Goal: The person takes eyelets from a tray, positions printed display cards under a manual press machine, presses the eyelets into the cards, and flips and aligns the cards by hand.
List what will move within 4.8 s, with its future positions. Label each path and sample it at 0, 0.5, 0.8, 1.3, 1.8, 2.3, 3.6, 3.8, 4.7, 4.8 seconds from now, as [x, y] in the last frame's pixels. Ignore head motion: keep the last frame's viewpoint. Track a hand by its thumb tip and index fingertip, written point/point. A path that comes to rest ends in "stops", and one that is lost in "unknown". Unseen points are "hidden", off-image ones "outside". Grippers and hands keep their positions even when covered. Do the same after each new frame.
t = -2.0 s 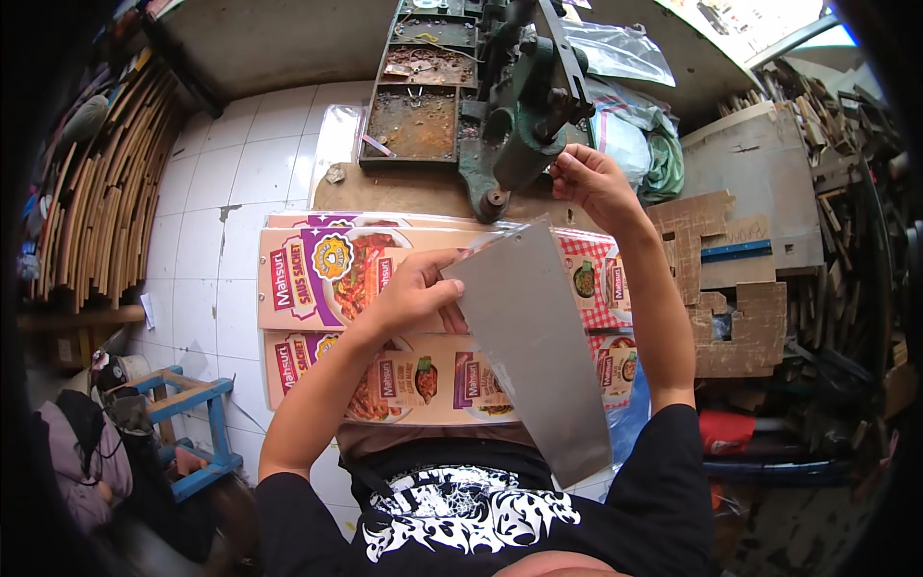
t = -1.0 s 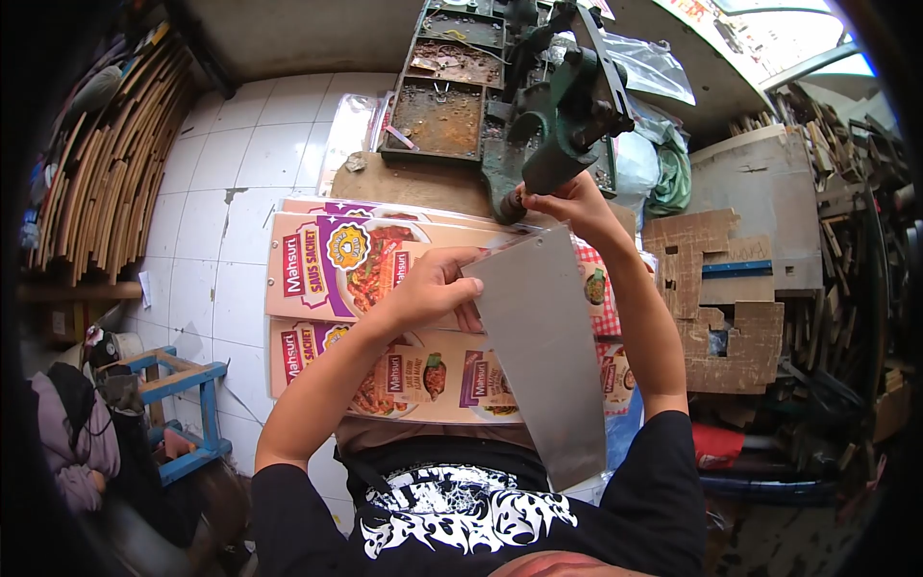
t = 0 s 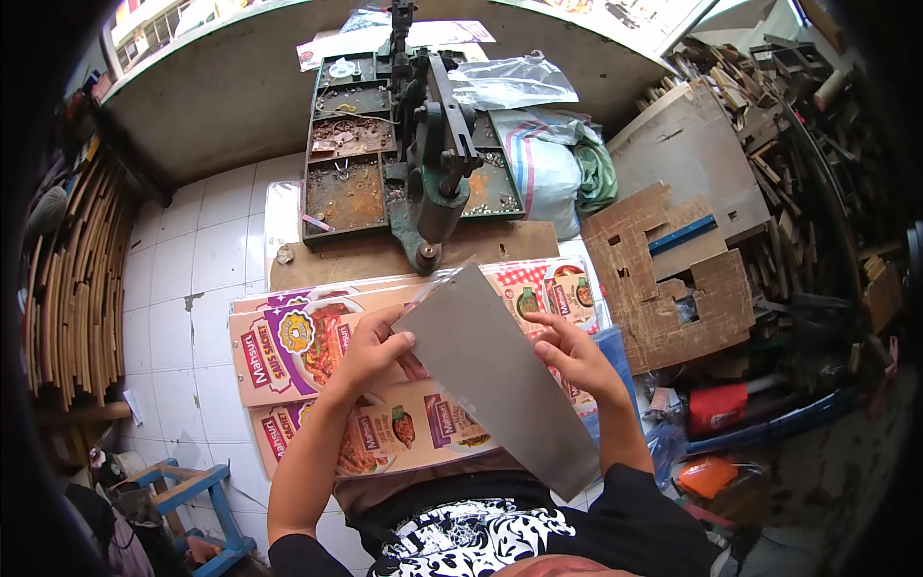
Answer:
printed display card with grey back: [498, 378] [503, 378] [510, 374] [510, 391] [490, 406] [515, 373] [496, 331] [496, 330] [496, 331] [511, 338]
left hand: [412, 338]/[426, 320] [411, 335]/[423, 329] [409, 317]/[426, 326] [431, 314]/[444, 323] [447, 350]/[444, 350] [438, 285]/[444, 309] [423, 287]/[433, 294] stops
right hand: [536, 346]/[525, 318] [533, 376]/[538, 335] [545, 369]/[549, 332] [553, 384]/[556, 346] [538, 407]/[538, 370] [551, 368]/[556, 331] [532, 315]/[532, 283] stops

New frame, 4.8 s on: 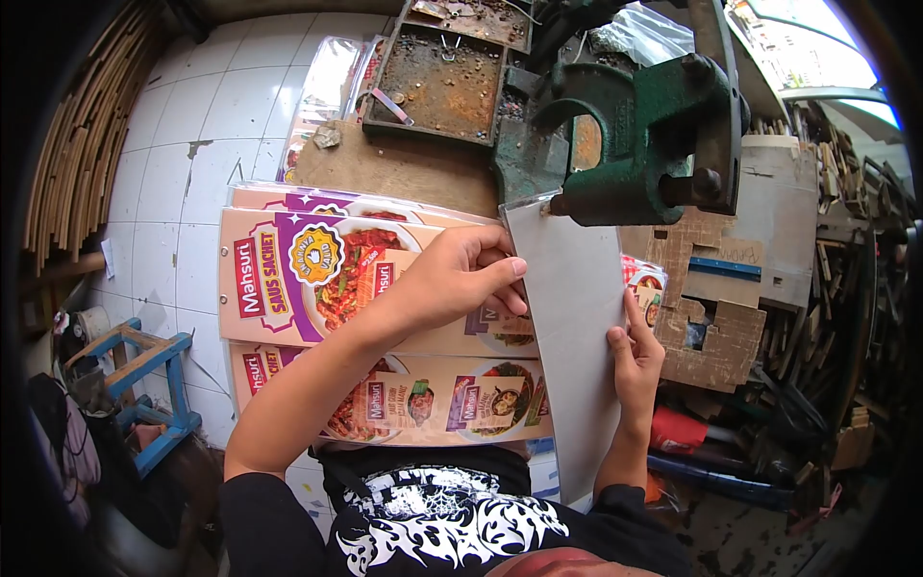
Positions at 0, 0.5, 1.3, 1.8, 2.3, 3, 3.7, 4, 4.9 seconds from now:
printed display card with grey back: [577, 340] [579, 344] [584, 354] [585, 353] [585, 355] [583, 349] [608, 389] [667, 452] [583, 457]
right hand: [611, 328]/[625, 293] [613, 329]/[626, 293] [616, 329]/[630, 293] [615, 330]/[628, 293] [615, 329]/[628, 292] [612, 327]/[626, 292] [648, 405]/[667, 375] [663, 441]/[626, 420] [613, 392]/[530, 402]

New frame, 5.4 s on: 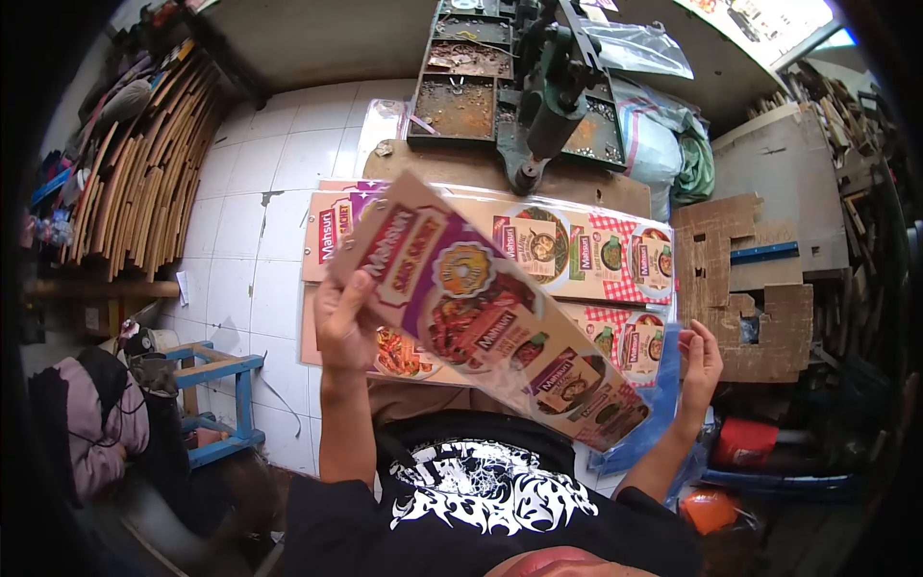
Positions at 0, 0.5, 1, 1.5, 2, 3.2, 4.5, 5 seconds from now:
printed display card with grey back: [490, 325] [493, 285] [495, 249] [501, 243] [499, 244] hidden hidden hidden
stack of printed display cards: [493, 242] [493, 242] [493, 242] [499, 243] [497, 246] [501, 225] [544, 228] [548, 231]
left hand: [358, 273]/[370, 245] [276, 302]/[281, 281] [312, 223]/[295, 212] [334, 208]/[335, 219] [322, 206]/[319, 220] [314, 224]/[307, 199] [266, 181]/[299, 161] [289, 187]/[301, 163]
right hand: [696, 337]/[689, 323] [698, 324]/[698, 300] [663, 267]/[674, 255] [665, 247]/[659, 246] [676, 255]/[667, 257] [699, 277]/[703, 252] [747, 256]/[703, 231] [716, 256]/[719, 231]

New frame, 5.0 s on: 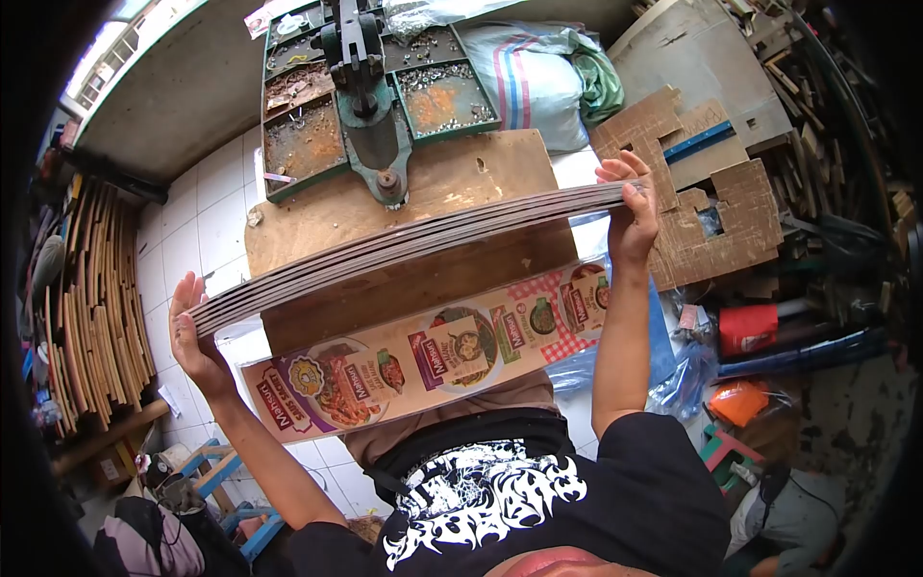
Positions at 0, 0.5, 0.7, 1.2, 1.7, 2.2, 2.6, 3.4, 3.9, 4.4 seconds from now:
stack of printed display cards: [418, 242] [372, 264] [350, 274] [338, 274] [356, 270] [391, 261] [396, 254] stops
left hand: [179, 314]/[182, 281] [172, 328]/[183, 289] [151, 359]/[183, 296] [147, 365]/[177, 292] [163, 334]/[201, 319] [166, 326]/[203, 323] [158, 350]/[198, 321] [161, 346]/[195, 321] stops
right hand: [629, 184]/[625, 153] [632, 187]/[621, 161] [646, 172]/[616, 166] [646, 168]/[614, 174] [636, 172]/[621, 183] stops

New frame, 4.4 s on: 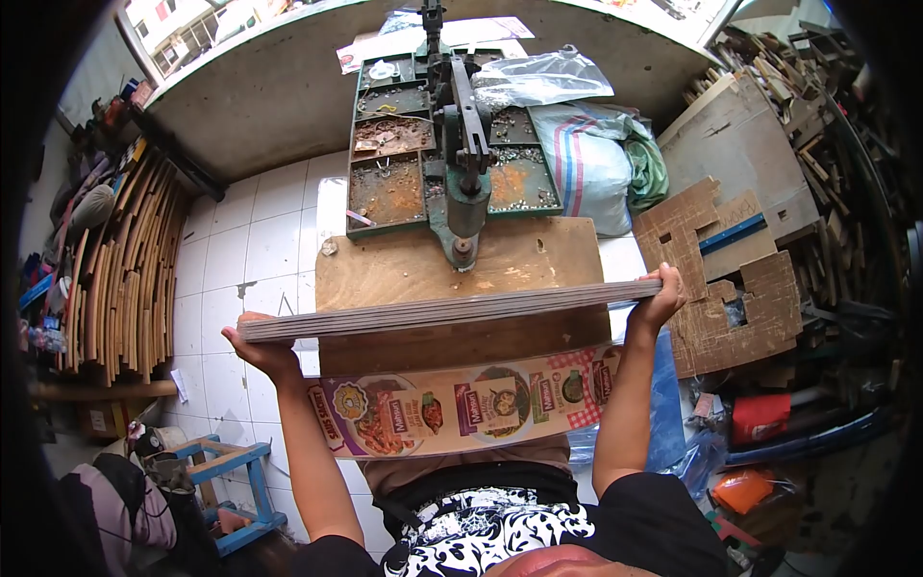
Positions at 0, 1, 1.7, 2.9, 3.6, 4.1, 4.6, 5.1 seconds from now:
left hand: [219, 333]/[261, 327] [220, 329]/[259, 327] [221, 326]/[257, 324] [280, 268]/[291, 303] [284, 272]/[300, 307] [286, 274]/[316, 308] [287, 273]/[312, 302] [293, 270]/[308, 293]
right hand: [669, 266]/[654, 280] [697, 271]/[654, 279] [690, 276]/[653, 273] [648, 251]/[634, 279] [636, 251]/[628, 279] [634, 255]/[617, 279] [624, 256]/[611, 280] [618, 255]/[607, 274]

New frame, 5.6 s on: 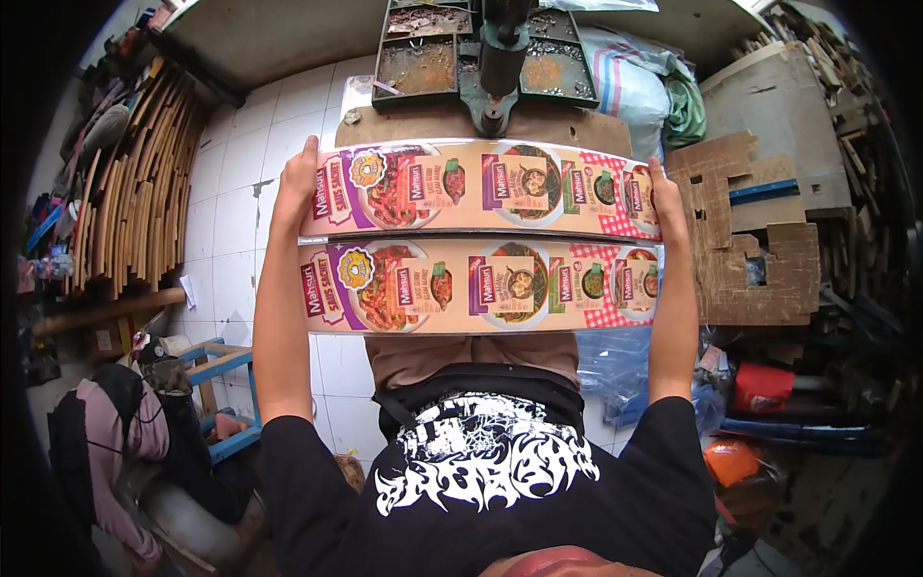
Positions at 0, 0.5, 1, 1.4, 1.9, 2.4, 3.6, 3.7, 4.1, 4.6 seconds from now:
small metal eyelet: hidden hidden hidden hidden hidden [578, 46] [567, 40] [571, 48] [514, 102] [492, 109]
left hand: [312, 139]/[326, 168] [305, 136]/[298, 155] [405, 209]/[387, 190] [411, 220]/[392, 195] [413, 225]/[393, 194] stops
right hand: [654, 159]/[635, 182] [662, 155]/[650, 169] [603, 89]/[604, 85] [579, 51]/[578, 47] [567, 50]/[572, 47] [578, 46]/[582, 44] [582, 38]/[567, 40] [590, 45]/[570, 46] [522, 99]/[517, 98] [499, 112]/[504, 109]

